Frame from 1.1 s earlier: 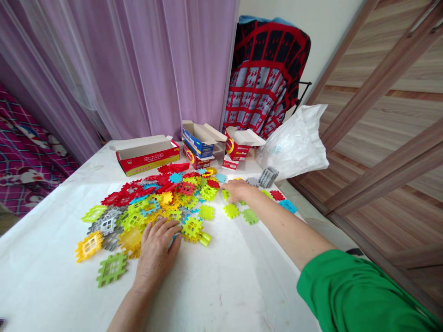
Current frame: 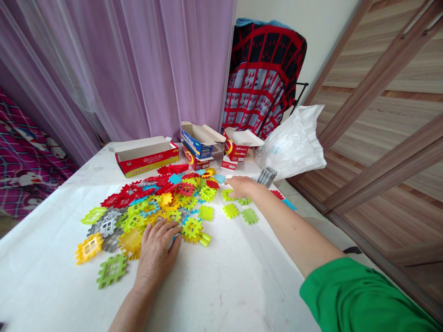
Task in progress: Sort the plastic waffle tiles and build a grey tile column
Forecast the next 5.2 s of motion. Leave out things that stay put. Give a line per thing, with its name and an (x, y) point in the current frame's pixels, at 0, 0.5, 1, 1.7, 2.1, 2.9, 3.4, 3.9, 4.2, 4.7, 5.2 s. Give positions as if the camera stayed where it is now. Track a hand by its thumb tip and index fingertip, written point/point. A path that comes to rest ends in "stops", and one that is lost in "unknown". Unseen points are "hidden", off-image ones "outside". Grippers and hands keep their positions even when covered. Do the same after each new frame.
solid lime green waffle tile: (206, 213) (206, 213) (212, 216) (212, 232) (231, 211) stops
right hand: (232, 195)/(225, 187) (213, 217)/(209, 212) (218, 212)/(214, 212) (217, 241)/(212, 231) (237, 221)/(228, 209) (239, 216)/(228, 210) (235, 217)/(224, 205) (234, 217)/(224, 206) (235, 218)/(223, 206) (261, 202)/(253, 199) (238, 215)/(232, 210)

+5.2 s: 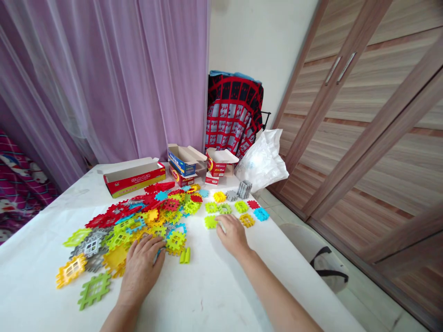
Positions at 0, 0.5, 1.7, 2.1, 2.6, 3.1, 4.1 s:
right hand: (218, 225)/(213, 221) (220, 210)/(209, 203) (227, 200)/(221, 201) (231, 214)/(224, 211) (228, 214)/(224, 213) (232, 214)/(229, 214) (235, 213)/(229, 212)

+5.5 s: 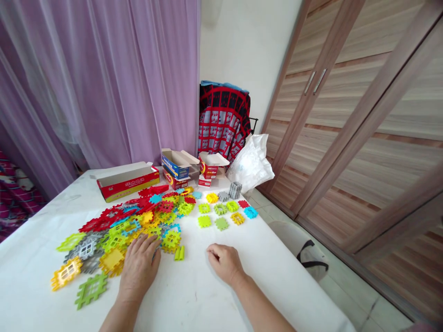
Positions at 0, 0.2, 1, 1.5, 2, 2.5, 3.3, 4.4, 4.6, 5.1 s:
lime green window waffle tile: (172, 240) (172, 240) (172, 240) (172, 240) (172, 240) (172, 240) (193, 242) (204, 240) (206, 242) (212, 206)
blue open-frame waffle tile: hidden hidden (145, 261) (150, 259) (150, 259) (149, 258) (148, 256) (152, 252) (151, 256) (152, 257)
left hand: (159, 248)/(162, 242) (157, 249)/(162, 243) (160, 281)/(165, 273) (161, 282)/(167, 276) (162, 270)/(166, 262) (172, 250)/(165, 237) (182, 256)/(176, 234) (158, 247)/(154, 236) stops
right hand: (212, 253)/(206, 256) (213, 250)/(208, 253) (217, 254)/(212, 255) (216, 256)/(211, 259) (196, 244)/(192, 247) (196, 245)/(191, 248) (199, 243)/(196, 237) (209, 250)/(209, 239) (212, 250)/(212, 240) (211, 212)/(215, 205)

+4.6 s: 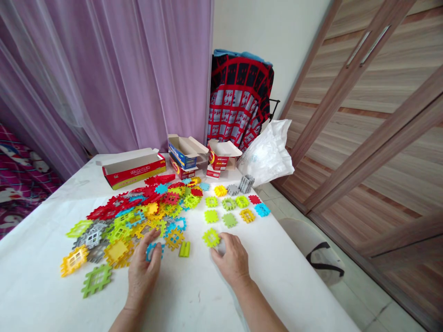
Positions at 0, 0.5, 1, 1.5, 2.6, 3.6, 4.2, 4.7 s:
lime green window waffle tile: (211, 238) (220, 201) hidden hidden (228, 204) stops
right hand: (217, 247)/(218, 237) (218, 206)/(223, 200) (213, 204)/(218, 200) (212, 204)/(217, 201) (225, 219)/(222, 220) (223, 211)/(217, 206) (219, 211)/(215, 206) (190, 210)/(190, 203)

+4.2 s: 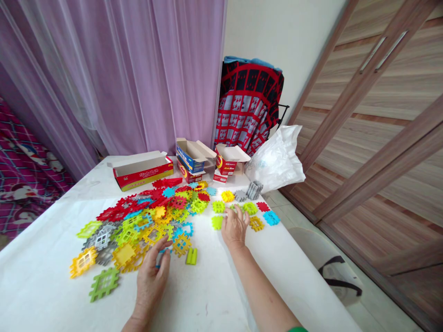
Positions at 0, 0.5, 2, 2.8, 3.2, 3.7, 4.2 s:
lime green open-frame waffle tile: hidden hidden (204, 245) (232, 220) (251, 205) stops
right hand: (227, 217)/(222, 212) (197, 215)/(198, 208) (204, 253)/(203, 237) (232, 226)/(238, 220) (253, 209)/(259, 204) stops

